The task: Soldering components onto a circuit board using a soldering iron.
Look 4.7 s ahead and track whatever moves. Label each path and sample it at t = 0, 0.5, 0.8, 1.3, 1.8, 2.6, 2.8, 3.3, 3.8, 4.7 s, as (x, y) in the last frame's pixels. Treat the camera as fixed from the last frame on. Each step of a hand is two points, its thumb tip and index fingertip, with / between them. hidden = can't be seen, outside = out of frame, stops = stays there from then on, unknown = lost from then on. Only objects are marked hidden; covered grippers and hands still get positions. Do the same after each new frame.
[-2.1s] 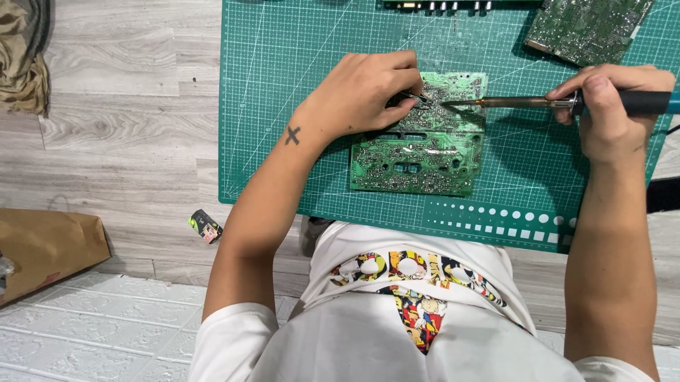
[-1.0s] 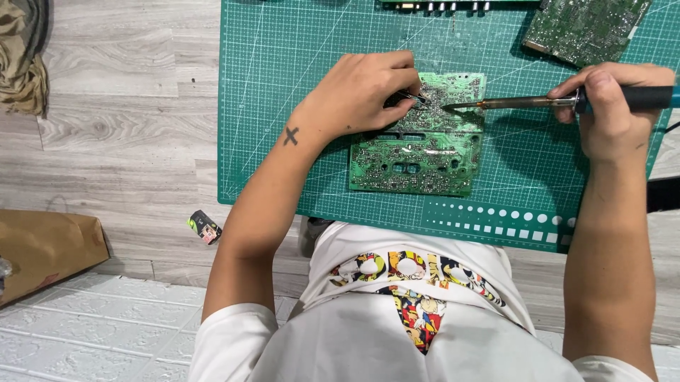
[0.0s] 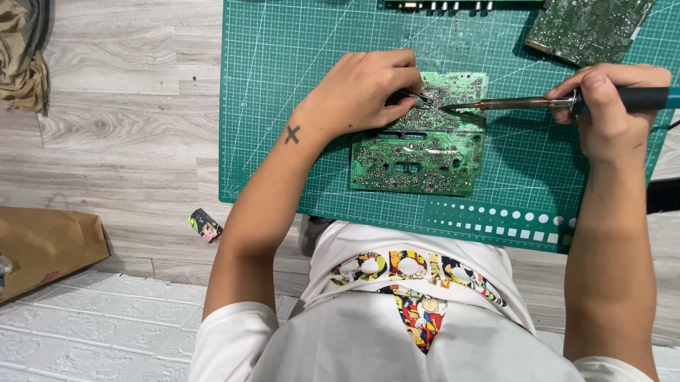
teal and black soldering iron: (575, 102) (577, 99) (575, 100) (567, 99) (603, 96) (594, 104) (592, 104) (582, 105) (558, 108) (556, 108)
metal tweezers: (412, 94) (411, 94) (411, 94) (411, 95) (410, 92) (425, 111) (425, 111) (401, 107) stops
left hand: (413, 95)/(408, 93) (412, 94)/(409, 94) (411, 95)/(410, 95) (411, 96)/(407, 94) (412, 92)/(412, 92) (424, 111)/(424, 109) (426, 110)/(424, 110) (407, 109)/(401, 110) (404, 111)/(400, 111) (402, 109)/(398, 109)
right hand: (580, 73)/(551, 91) (579, 69)/(551, 87) (580, 69)/(553, 87) (571, 73)/(542, 89) (608, 71)/(574, 88) (597, 76)/(569, 98) (598, 74)/(569, 96) (588, 77)/(561, 95) (558, 82)/(535, 100) (557, 86)/(534, 101)

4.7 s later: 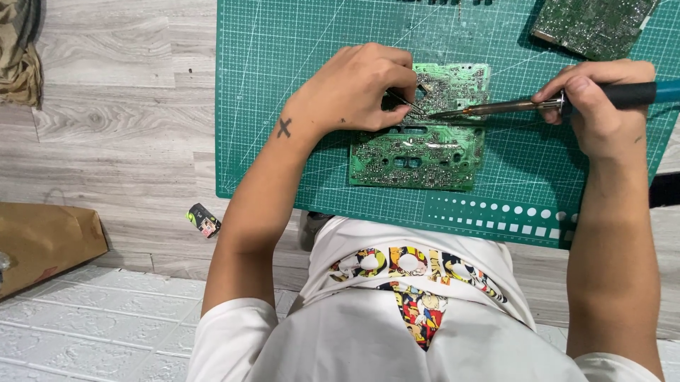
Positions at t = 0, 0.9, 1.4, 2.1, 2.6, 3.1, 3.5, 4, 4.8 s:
light green slotted circuit board: (419, 127) (419, 127) (419, 127) (428, 120) (444, 106) stops
teal and black soldering iron: (563, 101) (606, 97) (602, 101) (543, 73) (598, 73) (571, 79) stops
metal tweezers: (402, 100) (399, 82) (398, 82) (383, 94) (396, 92) stops
left hand: (403, 102)/(399, 102) (396, 79)/(390, 84) (399, 79)/(390, 82) (383, 97)/(377, 102) (399, 93)/(397, 91) (409, 93)/(400, 91) stops
right hand: (565, 77)/(540, 94) (611, 69)/(583, 87) (610, 72)/(580, 89) (548, 50)/(520, 65) (607, 40)/(569, 63) (581, 46)/(549, 70) (578, 46)/(546, 71) stops

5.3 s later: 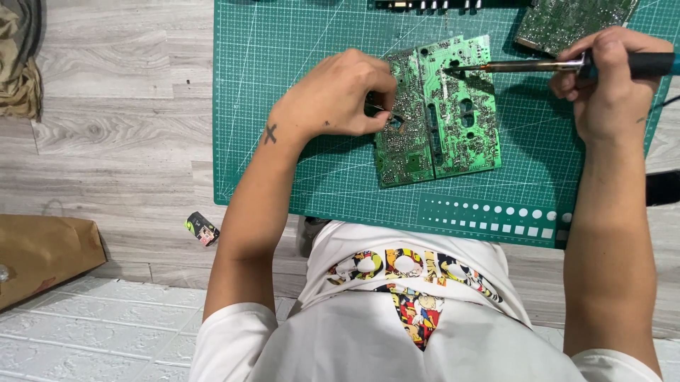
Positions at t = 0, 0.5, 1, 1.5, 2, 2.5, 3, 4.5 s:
teal and black soldering iron: (584, 65) (584, 71) (606, 73) (552, 85) (552, 87) (552, 86) (550, 87) (559, 86)
metal tweezers: (379, 107) (378, 105) (372, 90) (392, 92) stops
left hand: (384, 108)/(380, 112) (375, 108)/(373, 110) (375, 96)/(370, 96) (398, 94)/(392, 89) stops
right hand: (592, 34)/(557, 58) (601, 39)/(567, 58) (627, 39)/(598, 62) (560, 55)/(533, 75) (556, 58)/(532, 77) (553, 59)/(530, 76) (555, 61)/(527, 78) (560, 60)/(535, 78)

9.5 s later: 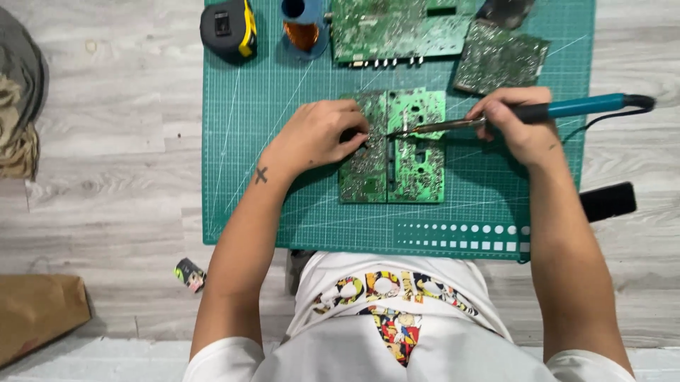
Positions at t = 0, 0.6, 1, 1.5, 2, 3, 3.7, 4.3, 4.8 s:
teal and black soldering iron: (492, 120) (493, 114) (492, 115) (487, 117) (485, 119) (480, 119) (459, 124) (457, 149) (457, 149)
metal tweezers: (357, 132) (360, 133) (360, 134) (357, 134) (353, 135) (357, 133) (359, 118) (345, 131) (367, 129)
left hand: (367, 136)/(363, 133) (368, 135)/(363, 132) (367, 136)/(363, 133) (364, 138)/(360, 135) (361, 138)/(359, 136) (362, 134)/(359, 134) (363, 121)/(357, 119) (336, 110)/(324, 134) (356, 116)/(358, 117)
right hand: (483, 103)/(470, 116) (482, 97)/(469, 112) (482, 97)/(469, 114) (481, 97)/(468, 110) (479, 99)/(467, 113) (472, 102)/(461, 115) (475, 128)/(463, 117) (633, 189)/(628, 178) (578, 225)/(599, 212)

